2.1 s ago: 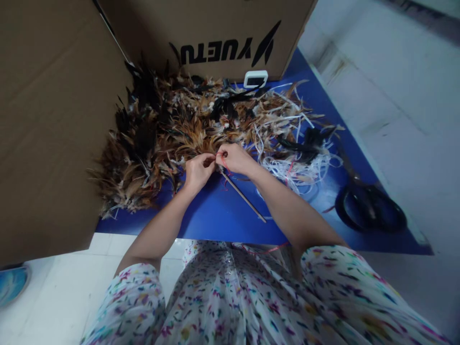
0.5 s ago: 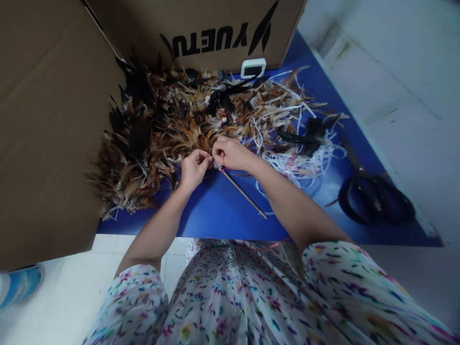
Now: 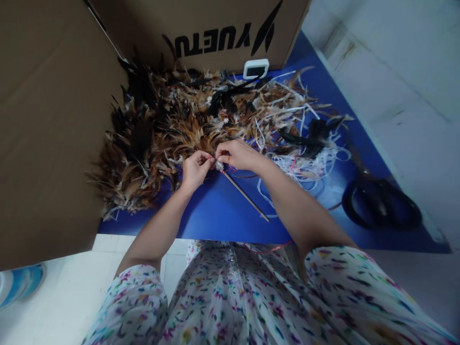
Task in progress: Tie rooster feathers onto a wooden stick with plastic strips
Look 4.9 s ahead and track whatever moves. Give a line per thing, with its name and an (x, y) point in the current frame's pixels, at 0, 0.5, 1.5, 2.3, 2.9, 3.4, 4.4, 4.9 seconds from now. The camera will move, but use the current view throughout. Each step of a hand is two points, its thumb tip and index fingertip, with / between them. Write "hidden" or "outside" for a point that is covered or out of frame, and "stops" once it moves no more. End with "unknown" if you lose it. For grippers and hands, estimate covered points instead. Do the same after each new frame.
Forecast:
red plastic strip: (220, 162) (221, 156) (214, 158) stops
left hand: (213, 159)/(211, 159) (215, 158)/(211, 159) (216, 158)/(209, 159) (212, 159)/(211, 160) (211, 157)/(208, 159) (212, 157)/(208, 158) (212, 154)/(201, 155) (212, 159)/(202, 156)
right hand: (221, 159)/(216, 160) (227, 144)/(217, 147) (216, 158)/(212, 159) stops

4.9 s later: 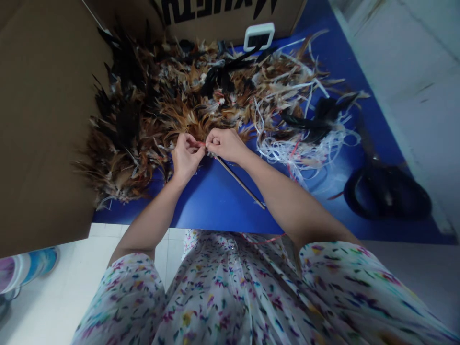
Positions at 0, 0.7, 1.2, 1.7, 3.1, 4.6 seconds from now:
left hand: (205, 146)/(194, 144) (202, 146)/(207, 144) stops

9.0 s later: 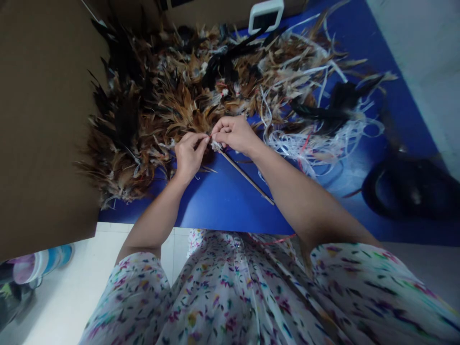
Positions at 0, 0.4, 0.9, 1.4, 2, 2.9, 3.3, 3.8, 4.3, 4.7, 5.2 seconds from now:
wooden stick with bound rooster feathers: (211, 140) (210, 140) (209, 140) (207, 140) (205, 138) (203, 118) (207, 117) (215, 103) (206, 105) (197, 112) (218, 122)
red plastic strip: (211, 138) (210, 138) (209, 138) (214, 141) (220, 151) (225, 150) (224, 153) (229, 168) (212, 148) (206, 151) hidden
left hand: (208, 137)/(209, 140) (208, 136)/(206, 141) (209, 137)/(205, 140) (198, 136)/(198, 136) (189, 130)/(189, 130) (197, 125)/(214, 131) (208, 119)/(226, 123) (225, 106)/(229, 124) (210, 107)/(218, 122) (202, 110)/(213, 121) (219, 125)/(222, 132)
right hand: (214, 138)/(215, 137) (212, 140)/(212, 138) (211, 138)/(211, 139) (219, 142)/(221, 143) (224, 166)/(232, 164) (219, 168)/(223, 169) (217, 170)/(223, 171) (289, 164)/(283, 157) (310, 168)/(303, 162) (224, 199)/(216, 170) (159, 190)/(153, 194)

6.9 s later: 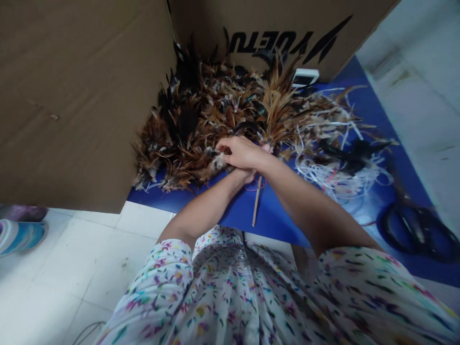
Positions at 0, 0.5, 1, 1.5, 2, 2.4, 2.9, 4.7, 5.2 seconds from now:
wooden stick with bound rooster feathers: hidden hidden (267, 131) (272, 136) (274, 135) (282, 137) (286, 137) hidden (275, 136)
brown and dark feather tuft: hidden (201, 144) (211, 117) (318, 108) (299, 126) (294, 130) (289, 129) hidden hidden
light brown feather tuft: hidden hidden hidden hidden hidden hidden hidden (255, 145) (303, 133)
right hand: (225, 156)/(215, 153) (215, 150)/(205, 152) (215, 138)/(222, 133) (299, 120)/(298, 128) (281, 139)/(284, 147) (273, 142)/(283, 150) (276, 142)/(285, 152) (246, 168)/(257, 168) (283, 140)/(292, 150)

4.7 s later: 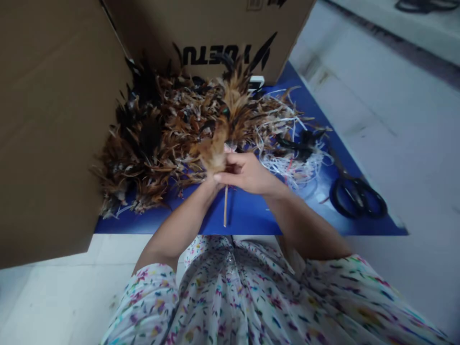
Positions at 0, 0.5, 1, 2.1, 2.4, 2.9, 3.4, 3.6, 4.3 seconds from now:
wooden stick with bound rooster feathers: hidden (235, 140) (240, 140) (246, 133) (248, 135) (249, 138) (252, 145) (252, 145) hidden
red plastic strip: hidden (232, 181) (235, 181) (236, 187) (242, 188) (240, 191) (240, 193) (240, 194) hidden
light brown feather tuft: (215, 153) (256, 136) (251, 139) hidden hidden hidden hidden hidden hidden
right hand: (212, 177)/(222, 174) (241, 144)/(251, 151) (236, 146)/(247, 153) (230, 128)/(236, 128) (238, 126)/(238, 137) (237, 128)/(235, 143) (237, 131)/(236, 146) (237, 134)/(236, 149) (201, 184)/(202, 182)

